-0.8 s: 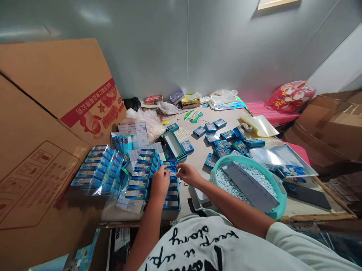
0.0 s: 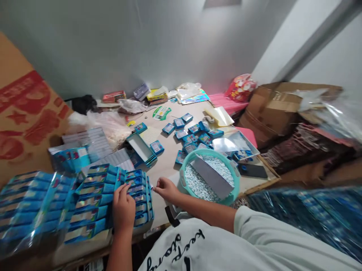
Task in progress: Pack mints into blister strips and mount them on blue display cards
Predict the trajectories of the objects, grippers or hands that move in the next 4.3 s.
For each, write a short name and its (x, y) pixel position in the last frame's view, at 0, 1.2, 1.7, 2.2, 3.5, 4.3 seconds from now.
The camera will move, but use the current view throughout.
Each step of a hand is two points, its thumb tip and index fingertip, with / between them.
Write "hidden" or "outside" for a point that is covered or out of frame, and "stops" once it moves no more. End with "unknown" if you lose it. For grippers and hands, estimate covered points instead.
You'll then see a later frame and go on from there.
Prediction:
holographic sticker sheet with white backing: (212, 178) (204, 179) (204, 181) (197, 184) (223, 189) (194, 198)
left hand: (128, 194)/(133, 186) (207, 188)/(204, 174) (200, 186)/(192, 172) (192, 229)/(189, 177) (198, 211)/(215, 210) (145, 188)/(147, 191)
right hand: (154, 188)/(159, 187) (262, 184)/(246, 188) (255, 178)/(252, 160) (212, 235)/(200, 221) (246, 196)/(236, 196) (246, 193)/(222, 181)

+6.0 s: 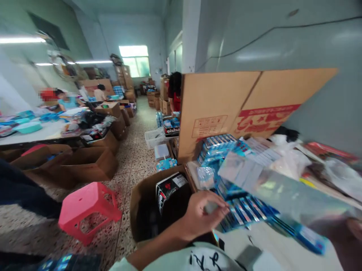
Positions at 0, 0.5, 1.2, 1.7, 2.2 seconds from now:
small holographic sticker strip: (211, 207) (234, 187) (253, 187) (261, 210) (257, 218)
left hand: (225, 209)/(223, 208) (229, 179)/(223, 179) (256, 187)/(245, 180) (268, 210)/(257, 202) (255, 211)/(250, 207)

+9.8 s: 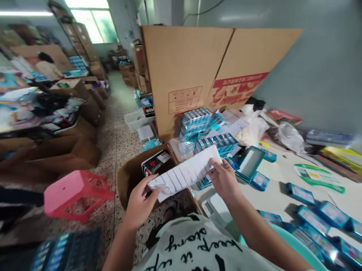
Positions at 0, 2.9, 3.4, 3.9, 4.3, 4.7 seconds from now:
holographic sticker sheet with white backing: (186, 173) outside (162, 218) (309, 232) outside outside
small holographic sticker strip: hidden hidden (146, 233) (196, 161) (218, 160) (237, 164)
left hand: (160, 187)/(157, 176) outside (141, 254)/(141, 259) (201, 163)/(194, 155) (225, 161)/(217, 155) (241, 163)/(229, 155)
right hand: (211, 159)/(216, 160) (148, 233)/(145, 218) (182, 189)/(181, 181) (326, 237)/(317, 228) (286, 263)/(289, 249) (251, 175)/(255, 167)

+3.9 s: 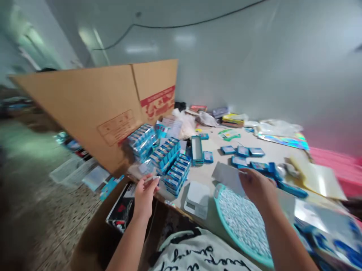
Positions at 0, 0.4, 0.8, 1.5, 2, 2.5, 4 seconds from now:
holographic sticker sheet with white backing: (232, 178) (250, 222) (252, 215) stops
small holographic sticker strip: (154, 179) (173, 165) (187, 159) (190, 155) (188, 157) hidden hidden
left hand: (158, 179)/(152, 175) (177, 163)/(172, 161) (188, 157)/(180, 155) (188, 153)/(188, 151) (185, 154)/(185, 151) (186, 154)/(188, 152) (195, 221)/(198, 214)
right hand: (240, 173)/(237, 170) (243, 204)/(240, 193) (197, 162)/(197, 154) (194, 157)/(196, 155) (193, 157)/(197, 160) (192, 161)/(192, 163) (231, 218)/(234, 208)

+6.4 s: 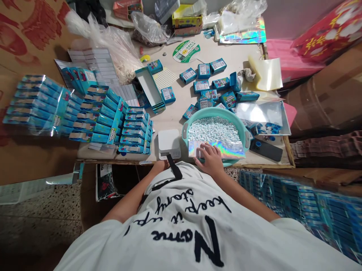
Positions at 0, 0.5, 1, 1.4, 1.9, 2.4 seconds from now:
left hand: (172, 166)/(171, 162) (172, 166)/(170, 161) (167, 159)/(164, 145) (167, 157)/(165, 146) (166, 157)/(164, 146) (168, 165)/(172, 153)

